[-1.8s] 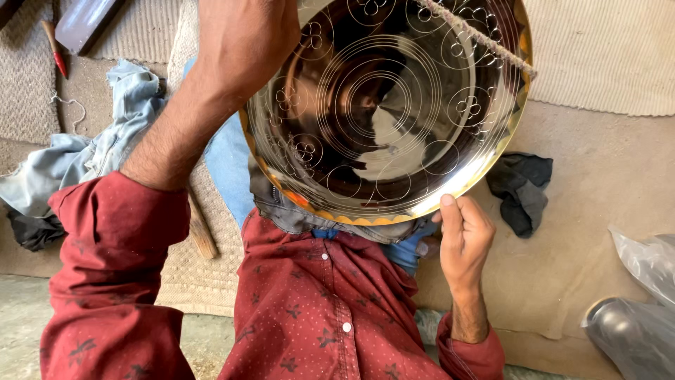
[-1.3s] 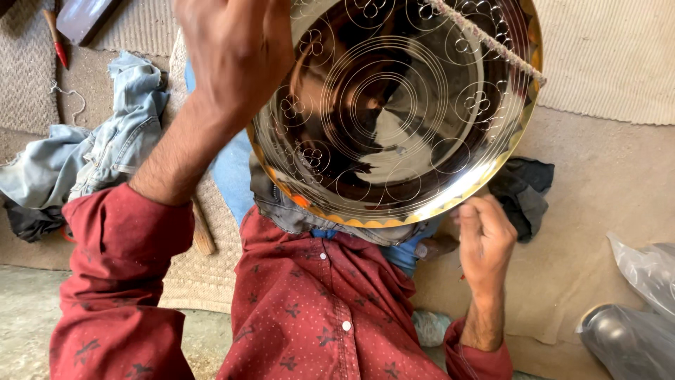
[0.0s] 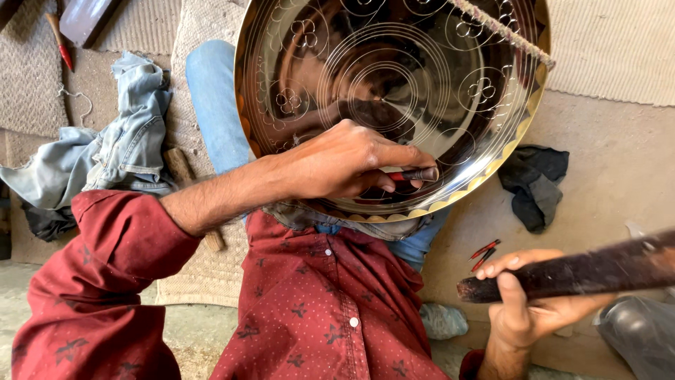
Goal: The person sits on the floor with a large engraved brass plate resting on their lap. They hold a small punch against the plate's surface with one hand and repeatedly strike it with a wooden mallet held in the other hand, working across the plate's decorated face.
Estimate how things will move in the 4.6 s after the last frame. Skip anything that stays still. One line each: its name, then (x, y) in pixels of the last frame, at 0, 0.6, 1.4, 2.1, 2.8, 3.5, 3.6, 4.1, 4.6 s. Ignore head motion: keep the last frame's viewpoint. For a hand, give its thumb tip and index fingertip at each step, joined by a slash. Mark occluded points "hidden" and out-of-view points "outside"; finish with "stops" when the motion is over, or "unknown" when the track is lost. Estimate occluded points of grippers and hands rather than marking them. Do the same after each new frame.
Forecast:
small metal punch with red band: (409, 175) (411, 183) (349, 144) (348, 144) (381, 146) (411, 206) (409, 212) (419, 179) (411, 203)
dark wooden mallet: (575, 274) (527, 204) (463, 123) (540, 89) (487, 116) (465, 233) (492, 249) (470, 237) (488, 252)
left hand: (392, 195)/(436, 160) (392, 194)/(435, 170) (354, 161)/(346, 124) (360, 158)/(340, 126) (377, 166)/(383, 124) (390, 212)/(440, 203) (386, 215)/(437, 211) (393, 186)/(445, 173) (390, 199)/(439, 206)
right hand: (512, 272)/(620, 274) (471, 232)/(542, 199) (502, 182)/(506, 104) (521, 168)/(574, 70) (507, 199)/(518, 103) (457, 256)/(489, 242) (450, 253)/(499, 241) (440, 254)/(489, 241) (451, 251)/(482, 243)

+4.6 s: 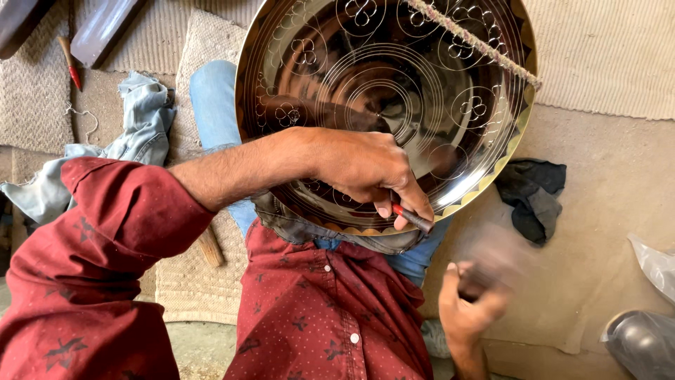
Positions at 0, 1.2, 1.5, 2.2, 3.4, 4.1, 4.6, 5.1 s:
small metal punch with red band: (410, 216) (347, 154) (348, 160) (375, 156) (358, 158) (394, 178) (416, 219) (415, 226)
dark wooden mallet: (489, 266) (441, 114) (434, 148) (459, 146) (459, 170) (470, 188) (510, 258) (471, 266)
left hand: (389, 212)/(438, 219) (357, 166)/(340, 138) (360, 168)/(340, 140) (369, 171)/(371, 146) (365, 176)/(351, 144) (386, 186)/(413, 155) (394, 227)/(441, 214) (393, 225)/(442, 230)
right hand: (453, 265)/(484, 257) (523, 183)/(490, 90) (528, 204)/(469, 127) (535, 201)/(500, 126) (517, 211)/(505, 172) (515, 233)/(507, 174) (457, 270)/(518, 248) (432, 283)/(490, 270)

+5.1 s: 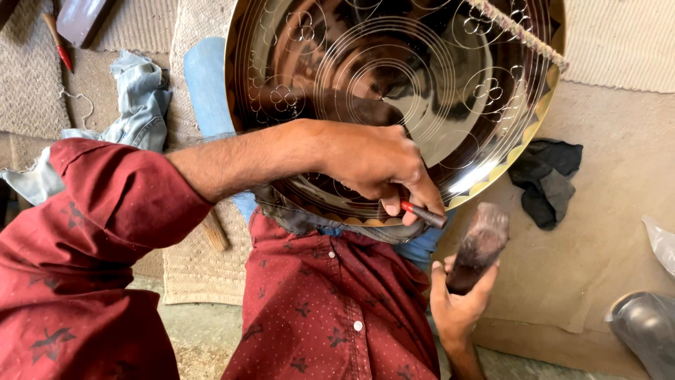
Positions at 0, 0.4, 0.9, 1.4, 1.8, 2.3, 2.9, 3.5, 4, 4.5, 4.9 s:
small metal punch with red band: (421, 212) (417, 218) (409, 191) (406, 179) (373, 144) (334, 146) (338, 145) (344, 144) (361, 150) (390, 178) (391, 214)
dark wooden mallet: (477, 249) (502, 268) (480, 244) (467, 211) (464, 158) (424, 101) (499, 154) (550, 191) (454, 160) (498, 201) (484, 255)
left hand: (398, 211)/(449, 216) (392, 223)/(442, 231) (388, 199)/(440, 187) (382, 183)/(427, 165) (362, 158)/(375, 122) (350, 159)/(329, 133) (353, 159)/(335, 123) (349, 171)/(340, 123) (356, 173)/(364, 127) (371, 193)/(406, 162) (364, 221)/(418, 211)
right hand: (437, 266)/(496, 254) (449, 258)/(514, 257) (441, 257)/(500, 243) (466, 246)/(499, 219) (514, 210)/(503, 147) (511, 161)/(469, 73) (486, 200)/(531, 151) (477, 226)/(533, 198) (487, 218)/(489, 152) (457, 257)/(496, 203) (429, 268)/(466, 245)

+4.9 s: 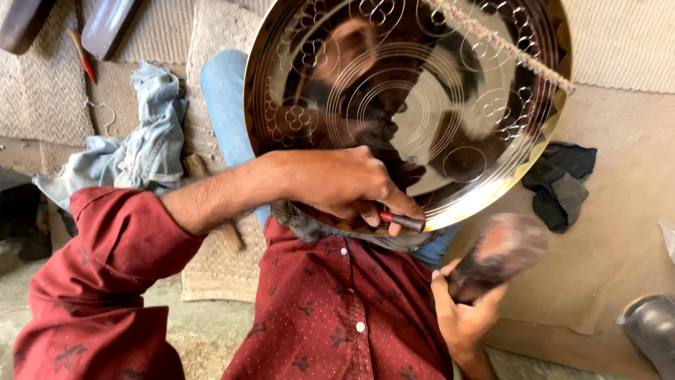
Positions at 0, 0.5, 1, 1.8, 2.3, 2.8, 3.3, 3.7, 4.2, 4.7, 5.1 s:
small metal punch with red band: (401, 220) (383, 166) (370, 161) (348, 157) (366, 161) (380, 169) (398, 195) (374, 158) (361, 157) (350, 157) (357, 167)
dark wooden mallet: (494, 259) (504, 200) (458, 177) (436, 148) (470, 169) (560, 182) (476, 222) (476, 210) (449, 161) (450, 132) (449, 166)
left hand: (374, 226)/(428, 217) (371, 182)/(393, 141) (362, 174)/(376, 135) (357, 177)/(340, 139) (362, 180)/(364, 140) (369, 188)/(389, 148) (375, 203)/(420, 179) (370, 180)/(379, 141) (359, 177)/(357, 141) (363, 179)/(345, 144) (367, 181)/(361, 148)
right hand: (439, 270)/(476, 248) (485, 242)/(536, 214) (505, 227)/(498, 161) (504, 201)/(466, 133) (507, 220)/(505, 161) (490, 235)/(540, 187) (457, 268)/(499, 224) (464, 257)/(501, 211) (497, 213)/(485, 149) (515, 190)/(474, 113) (520, 214)/(503, 131)

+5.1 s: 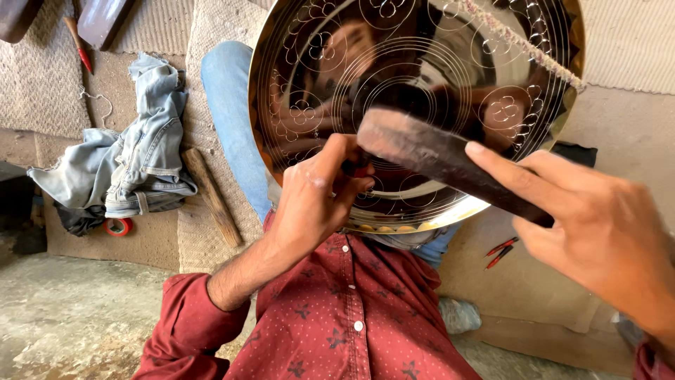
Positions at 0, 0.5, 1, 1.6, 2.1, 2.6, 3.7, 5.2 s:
small metal punch with red band: (359, 164) (406, 189) (403, 222) (364, 150) (358, 152) (313, 165) (381, 168) (397, 177)
dark wooden mallet: (451, 164) (502, 213) (445, 239) (503, 172) (461, 150) (394, 127) (533, 166) (469, 211)
left hand: (369, 178)/(363, 144) (382, 200)/(426, 179) (381, 219)/(421, 215) (358, 175)/(369, 128) (354, 173)/(360, 129) (334, 174)/(302, 156) (371, 187)/(395, 143) (377, 192)/(406, 160)
right hand: (521, 213)/(507, 130) (470, 266)/(509, 212) (436, 270)/(477, 250) (498, 225)/(542, 173) (506, 212)/(494, 139) (514, 184)/(436, 118) (494, 238)/(541, 160) (487, 262)/(510, 198)

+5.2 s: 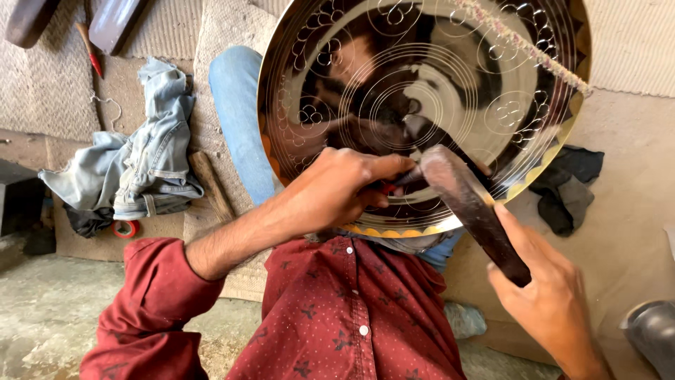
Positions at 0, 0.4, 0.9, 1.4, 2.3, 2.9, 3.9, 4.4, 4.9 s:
small metal punch with red band: (402, 180) (379, 164) (373, 164) (343, 172) (372, 166) (415, 184) (420, 212) (418, 220) (407, 234)
dark wooden mallet: (475, 214) (504, 203) (460, 163) (432, 144) (463, 120) (514, 203) (543, 256) (518, 279) (455, 257)
left hand: (382, 195)/(411, 163) (377, 191)/(383, 143) (371, 183)/(371, 143) (365, 183)/(333, 163) (380, 187)/(366, 153) (392, 203)/(427, 165) (399, 223)/(453, 210) (397, 231)/(453, 220) (383, 236)/(437, 243)
right hand: (493, 266)/(516, 202) (482, 250)/(529, 197) (517, 214)/(491, 143) (526, 195)/(463, 126) (529, 196)/(482, 114) (501, 257)/(527, 199) (463, 270)/(506, 255) (460, 280)/(533, 281) (449, 276)/(476, 278)

